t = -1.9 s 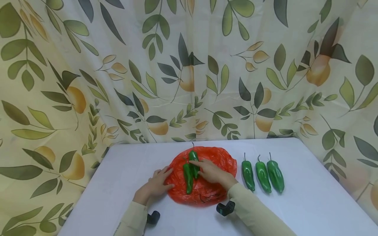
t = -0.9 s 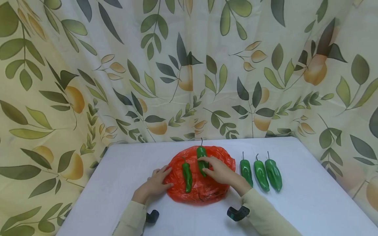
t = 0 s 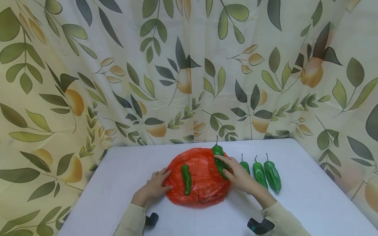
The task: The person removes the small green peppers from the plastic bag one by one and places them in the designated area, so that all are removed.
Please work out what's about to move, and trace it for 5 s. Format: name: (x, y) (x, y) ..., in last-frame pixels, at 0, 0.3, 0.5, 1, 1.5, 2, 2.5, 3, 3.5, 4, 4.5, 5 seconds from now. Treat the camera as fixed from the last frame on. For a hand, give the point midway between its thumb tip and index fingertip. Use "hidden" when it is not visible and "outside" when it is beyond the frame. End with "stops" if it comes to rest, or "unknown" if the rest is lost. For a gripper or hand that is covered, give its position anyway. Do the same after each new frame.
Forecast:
green pepper: (221, 162) (228, 165) (233, 165) (239, 163) (246, 159) (257, 157) (268, 154) (274, 158) (282, 164) (285, 173) (285, 176) (284, 176)
right hand: (226, 163) (233, 166) (236, 165) (243, 164) (250, 161) (260, 158) (270, 155) (277, 157) (285, 161) (288, 169) (289, 170) (290, 173)

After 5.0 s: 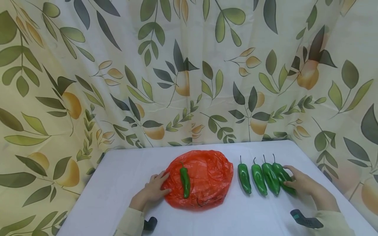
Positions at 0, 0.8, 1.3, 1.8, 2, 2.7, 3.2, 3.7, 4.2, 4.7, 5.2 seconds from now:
green pepper: (185, 182) (185, 182) (185, 182) (185, 182) (185, 182) (185, 182) (185, 181) (186, 181) (191, 176) (200, 172) (208, 172)
right hand: (289, 175) (283, 160) (266, 161) (240, 166) (228, 168) (198, 175) (186, 185) (188, 183) (194, 178) (202, 173) (210, 171)

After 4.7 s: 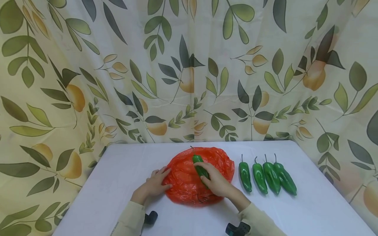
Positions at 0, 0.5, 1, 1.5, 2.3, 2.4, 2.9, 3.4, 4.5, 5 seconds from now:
green pepper: (201, 170) (210, 169) (222, 168) (232, 166) (246, 162) (249, 161) (262, 157) (275, 156) (290, 160) (291, 163)
right hand: (204, 170) (212, 168) (224, 166) (233, 164) (247, 160) (250, 159) (263, 155) (276, 152) (293, 154) (295, 157)

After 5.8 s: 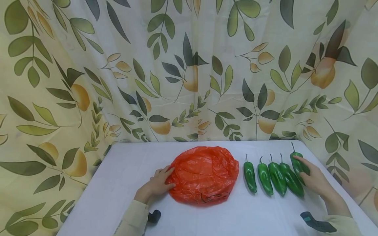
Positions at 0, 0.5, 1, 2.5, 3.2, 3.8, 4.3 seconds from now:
right hand: (305, 161) (306, 165) (306, 167) (306, 167) (306, 162) (299, 159) (293, 155)

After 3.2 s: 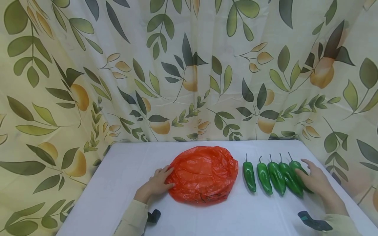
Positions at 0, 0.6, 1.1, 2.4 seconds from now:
right hand: (306, 162) (298, 159) (292, 155) unknown

